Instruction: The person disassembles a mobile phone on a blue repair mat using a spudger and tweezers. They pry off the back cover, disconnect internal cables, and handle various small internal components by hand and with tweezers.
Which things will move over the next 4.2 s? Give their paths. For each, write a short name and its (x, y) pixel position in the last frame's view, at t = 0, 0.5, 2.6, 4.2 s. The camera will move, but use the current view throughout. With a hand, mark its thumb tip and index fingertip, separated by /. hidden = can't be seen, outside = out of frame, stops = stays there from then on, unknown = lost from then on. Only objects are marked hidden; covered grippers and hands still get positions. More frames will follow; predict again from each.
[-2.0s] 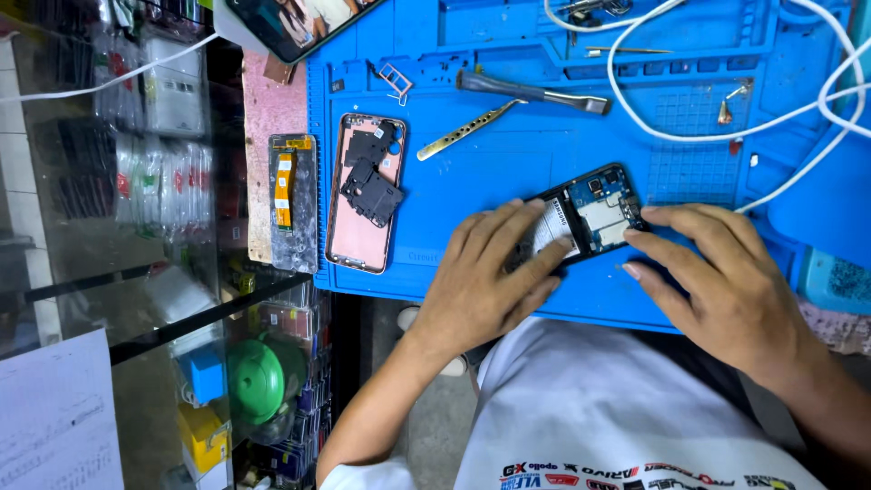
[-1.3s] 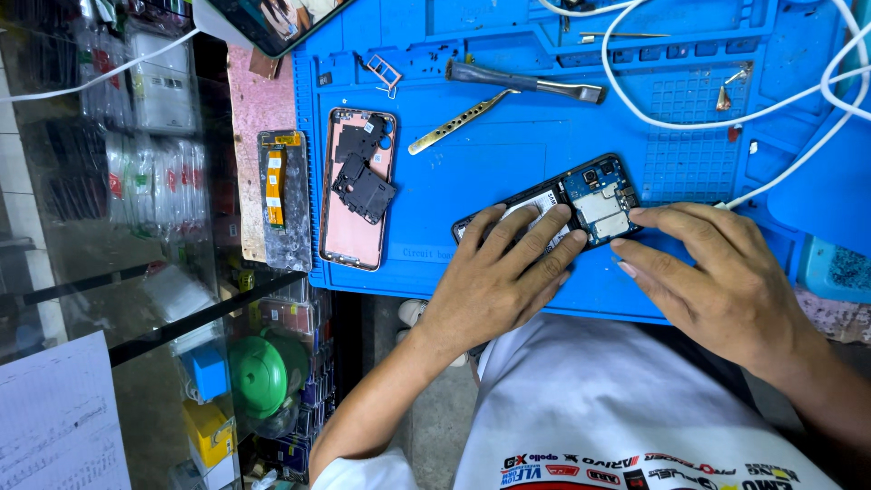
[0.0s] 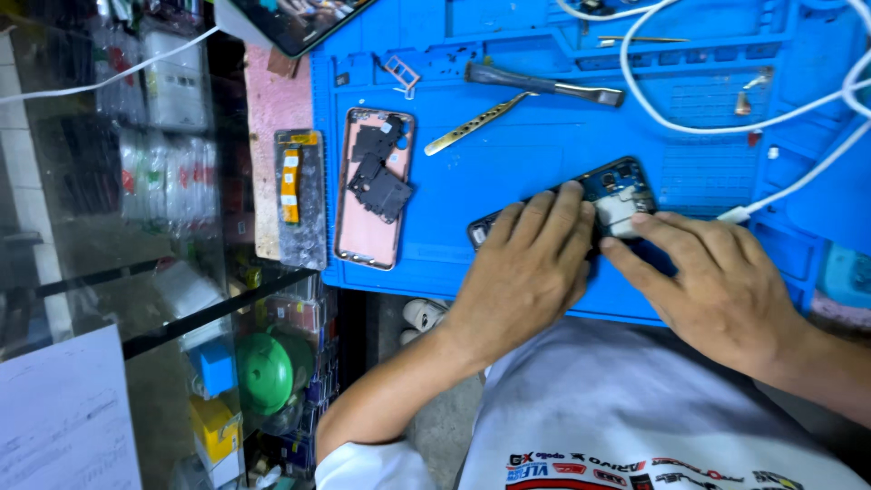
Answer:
opened black phone chassis with battery: (562, 218) (581, 212) (580, 303) (443, 294)
left hand: (585, 264)/(587, 202) (514, 239)/(509, 190) (575, 249)/(561, 221) (498, 334)/(454, 271)
right hand: (657, 271)/(614, 241) (661, 259)/(655, 228) (482, 304)/(487, 284) (534, 310)/(535, 263)

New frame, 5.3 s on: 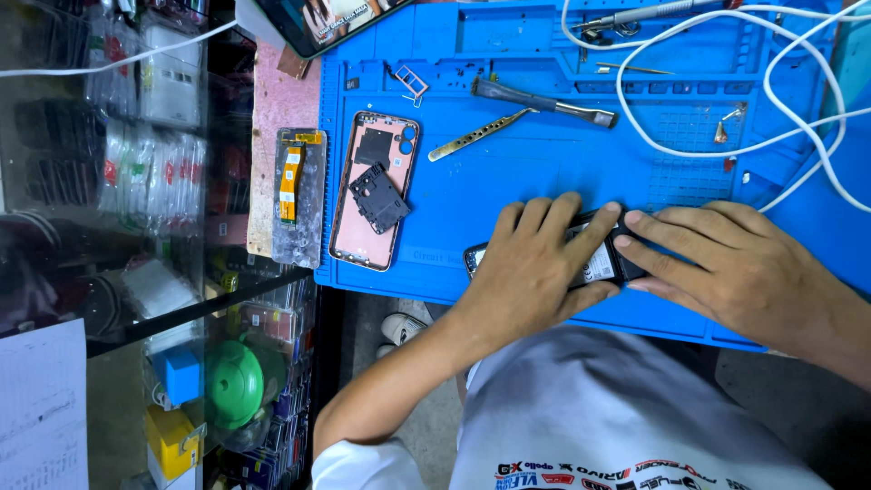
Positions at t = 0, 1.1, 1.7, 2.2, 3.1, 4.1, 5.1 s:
opened black phone chassis with battery: (558, 256) (558, 254) (565, 261) (566, 265) (564, 262) (539, 256) (542, 248)
small black plastic speaker cover: (631, 248) (628, 244) (635, 246) (629, 253) (677, 193) (654, 232) (660, 248)
left hand: (614, 291)/(612, 202) (612, 301)/(612, 202) (611, 299)/(625, 216) (616, 309)/(608, 203) (603, 307)/(599, 211) (591, 289)/(610, 236) (584, 294)/(580, 227)
right hand: (646, 291)/(630, 238) (650, 285)/(639, 248) (645, 284)/(644, 239) (650, 290)/(643, 242) (698, 200)/(696, 182) (665, 280)/(646, 232) (673, 295)/(649, 215)

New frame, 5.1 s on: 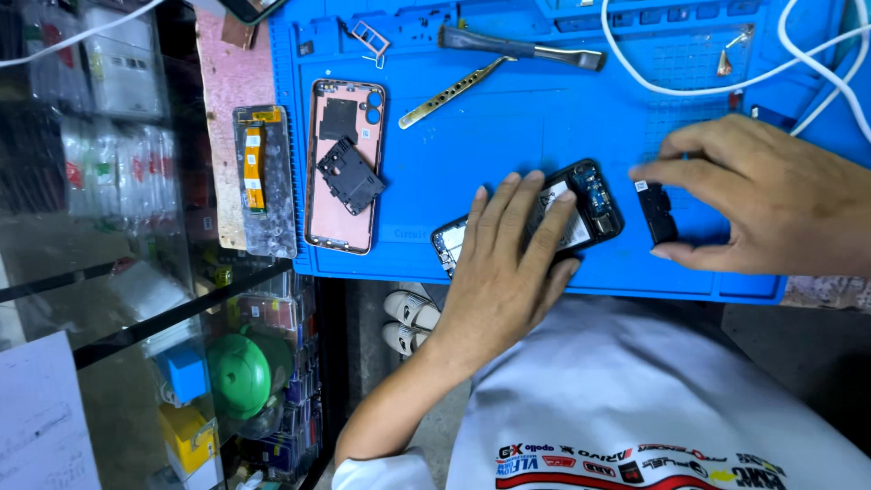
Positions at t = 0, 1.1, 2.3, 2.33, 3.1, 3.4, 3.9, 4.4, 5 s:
small black plastic speaker cover: (656, 212) (602, 211) (600, 216) (598, 217) (596, 218) (592, 213) (582, 206) stops
left hand: (575, 267)/(567, 196) (578, 267)/(551, 190) (607, 259)/(588, 209) (606, 259)/(588, 209) (591, 276)/(585, 189) (592, 269)/(585, 193) outside outside outside
right hand: (670, 262)/(644, 177) (613, 259)/(590, 170) (633, 257)/(627, 222) (633, 258)/(627, 222) (620, 276)/(603, 226) (609, 271)/(597, 224) (600, 281)/(608, 225) (630, 273)/(619, 233) outside

